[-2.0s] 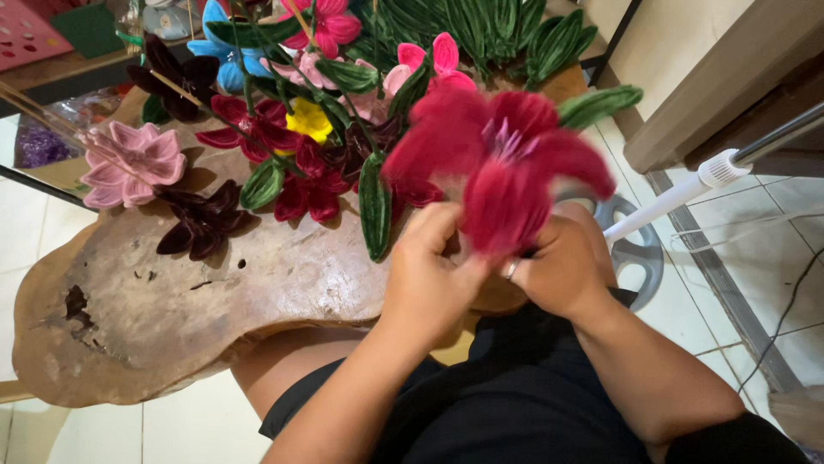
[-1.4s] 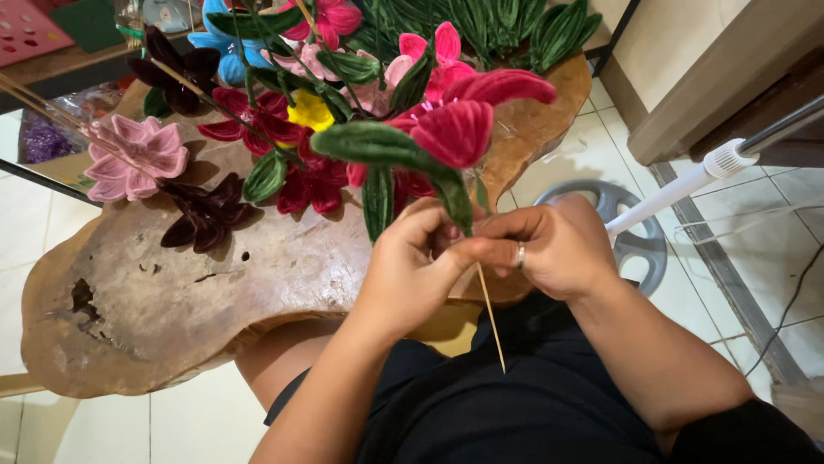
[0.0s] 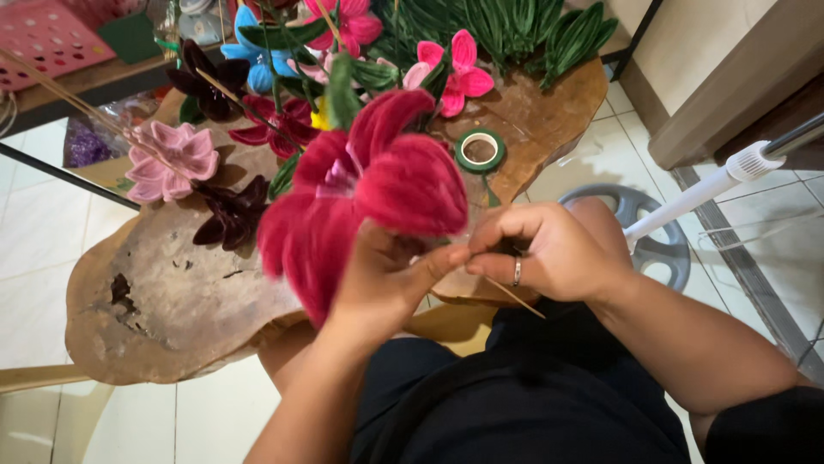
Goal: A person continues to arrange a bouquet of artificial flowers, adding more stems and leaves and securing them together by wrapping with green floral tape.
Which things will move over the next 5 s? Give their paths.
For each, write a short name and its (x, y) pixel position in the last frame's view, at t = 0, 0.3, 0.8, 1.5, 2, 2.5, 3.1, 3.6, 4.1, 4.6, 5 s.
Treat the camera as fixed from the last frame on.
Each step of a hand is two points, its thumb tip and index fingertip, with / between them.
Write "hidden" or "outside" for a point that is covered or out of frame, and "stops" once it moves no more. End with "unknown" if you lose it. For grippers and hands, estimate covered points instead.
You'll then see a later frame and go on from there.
red chenille lily with green leaf: (360, 193) (359, 166) (365, 171) (335, 239) (299, 269) (281, 234) (229, 260) (246, 268) (187, 263) (186, 258) (176, 232)
roll of green floral tape: (480, 150) (480, 150) (480, 150) (515, 131) (523, 107) (514, 118) stops
left hand: (470, 265)/(460, 250) (449, 239)/(448, 254) (456, 258)/(453, 216) (394, 303)/(392, 279) (372, 308)/(373, 282) (386, 307)/(389, 272) (413, 307)/(398, 255) (403, 298)/(420, 281) (406, 278)/(395, 265) (400, 274)/(399, 263) (418, 273)/(398, 261)
right hand: (465, 279)/(466, 265) (463, 276)/(463, 267) (476, 287)/(468, 277) (518, 159)/(519, 148) (527, 150)/(520, 113) (421, 341)/(404, 295) (438, 296)/(442, 302) (449, 292)/(449, 295) (448, 277)/(446, 268) (443, 275)/(439, 266) (443, 270)/(446, 260)

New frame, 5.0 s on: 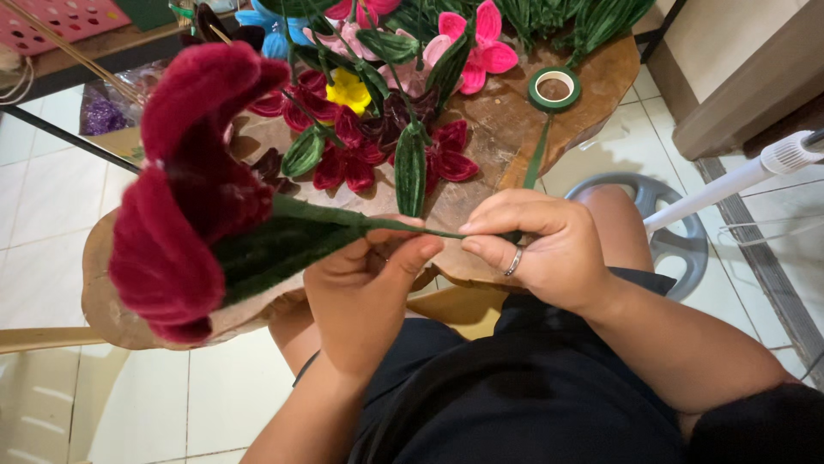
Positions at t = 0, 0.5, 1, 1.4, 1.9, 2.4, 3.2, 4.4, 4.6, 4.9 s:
red chenille lily with green leaf: (191, 200) (166, 222) (163, 239) (147, 194) (136, 228) (125, 248) (85, 284) (61, 211) (60, 284) (77, 187)
left hand: (437, 253)/(416, 240) (442, 247)/(433, 229) (452, 248)/(445, 229) (421, 244)/(436, 241) (443, 266)/(437, 245) (439, 278)/(434, 260) (444, 270)/(438, 249) (433, 269)/(442, 229) (449, 266)/(435, 235) (436, 256)/(431, 226)
right hand: (462, 252)/(466, 242) (449, 259)/(452, 245) (456, 253)/(454, 243) (458, 260)/(452, 257) (459, 262)/(460, 254) (470, 281)/(465, 273) (471, 270)/(464, 257) (462, 276)/(462, 269) (459, 264)/(463, 261) (463, 263)/(455, 258)

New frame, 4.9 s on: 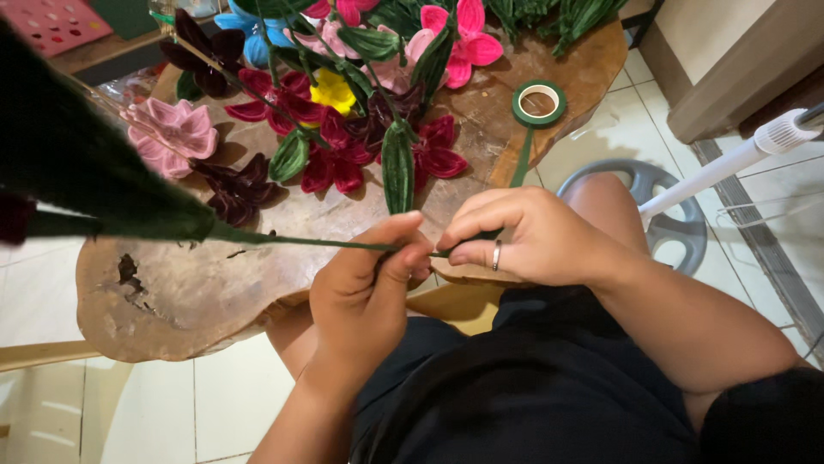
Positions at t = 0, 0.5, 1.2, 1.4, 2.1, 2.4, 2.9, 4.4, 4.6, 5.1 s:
red chenille lily with green leaf: (39, 206) (38, 266) (118, 208) (125, 249) (149, 265) (150, 263) (161, 259) (126, 72) (161, 88) (356, 162)
left hand: (420, 255)/(413, 226) (424, 252)/(431, 230) (380, 229)/(389, 226) (331, 228)/(348, 222) (352, 244)/(360, 229) (354, 245)/(362, 231) (363, 245)/(371, 234) (419, 283)/(431, 220) (425, 298)/(439, 239) (400, 282)/(420, 302)
right hand: (449, 261)/(440, 257) (449, 258)/(439, 256) (478, 235)/(468, 232) (470, 283)/(467, 254) (501, 273)/(519, 233) (495, 277)/(503, 240) (527, 366)/(498, 227) (461, 321)/(453, 331) (464, 324)/(465, 329) (461, 312)/(437, 296)

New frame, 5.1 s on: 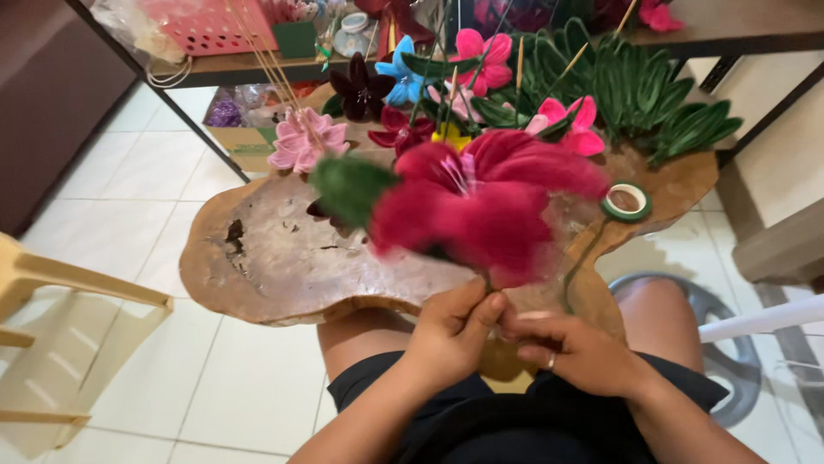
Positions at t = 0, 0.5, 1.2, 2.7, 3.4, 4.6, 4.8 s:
red chenille lily with green leaf: (483, 200) (628, 276) (557, 426) (281, 259) (303, 244) stops
dark maroon chenille lily: (324, 213) (324, 213) (324, 213) (324, 213) (324, 213) (578, 287) (637, 304)
left hand: (501, 305)/(509, 329) (557, 342)/(557, 292) (500, 293)/(520, 300) (247, 269)/(255, 269) (326, 143)/(316, 125) unknown
right hand: (521, 360)/(500, 338) (615, 305)/(609, 286) (635, 354)/(635, 327) (612, 331)/(600, 310) (590, 367)/(575, 351) (618, 358)/(589, 349) (600, 355)/(629, 333)

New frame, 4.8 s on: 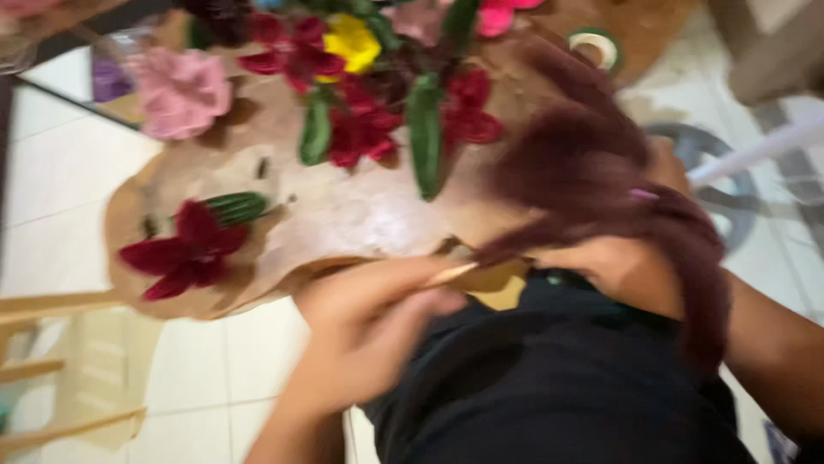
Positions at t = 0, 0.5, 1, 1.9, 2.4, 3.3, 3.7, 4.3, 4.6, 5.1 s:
dark maroon chenille lily: (605, 193) (613, 163) (612, 158) (557, 126) (530, 163) (535, 164) (531, 168) (544, 186) (549, 176) (559, 155)
left hand: (418, 305)/(443, 286) (525, 284)/(508, 270) (511, 265)/(501, 260) (490, 237)/(503, 225) (504, 223)/(501, 192) (502, 216)/(505, 217) (499, 216)/(505, 216) (517, 229)/(510, 237) (510, 226)/(506, 222) (525, 222)/(519, 198)
right hand: (569, 267)/(596, 240) (533, 247)/(522, 236) (515, 271)/(511, 248) (537, 190)/(542, 187) (504, 227)/(518, 216) (507, 227)/(520, 213) (510, 223)/(519, 221) (512, 234)/(533, 232) (516, 226)/(531, 218) (521, 206)/(545, 178)

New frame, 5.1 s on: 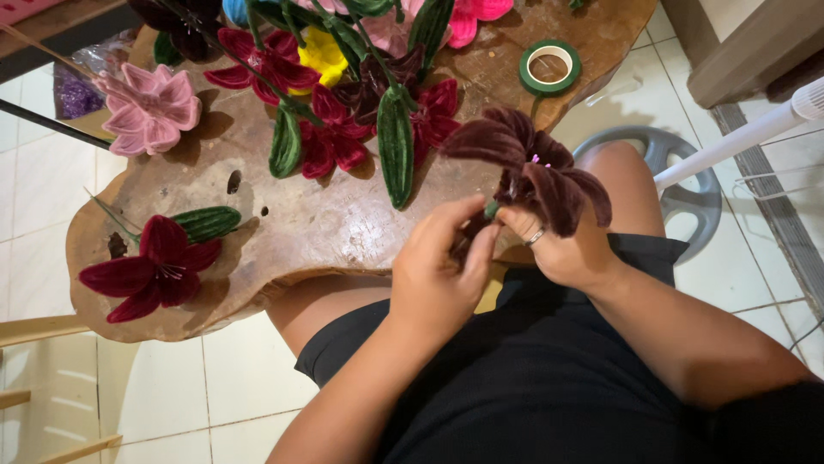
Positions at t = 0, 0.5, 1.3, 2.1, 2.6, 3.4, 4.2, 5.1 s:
dark maroon chenille lily: (528, 168) (519, 145) (489, 149) (525, 134) (506, 132) (520, 117) (522, 124) (527, 105)
left hand: (494, 233)/(488, 210) (483, 212)/(482, 193) (457, 212)/(462, 200) (476, 203)/(466, 177) (477, 212)/(474, 194) (483, 193)/(481, 177) (488, 202)/(476, 179) (481, 195)/(477, 178)
right hand: (494, 217)/(515, 189) (482, 203)/(484, 196) (462, 200)/(473, 193) (480, 185)/(490, 177) (496, 193)/(498, 186) (495, 179)/(503, 169) (492, 177)/(515, 157) (486, 171)/(497, 170)

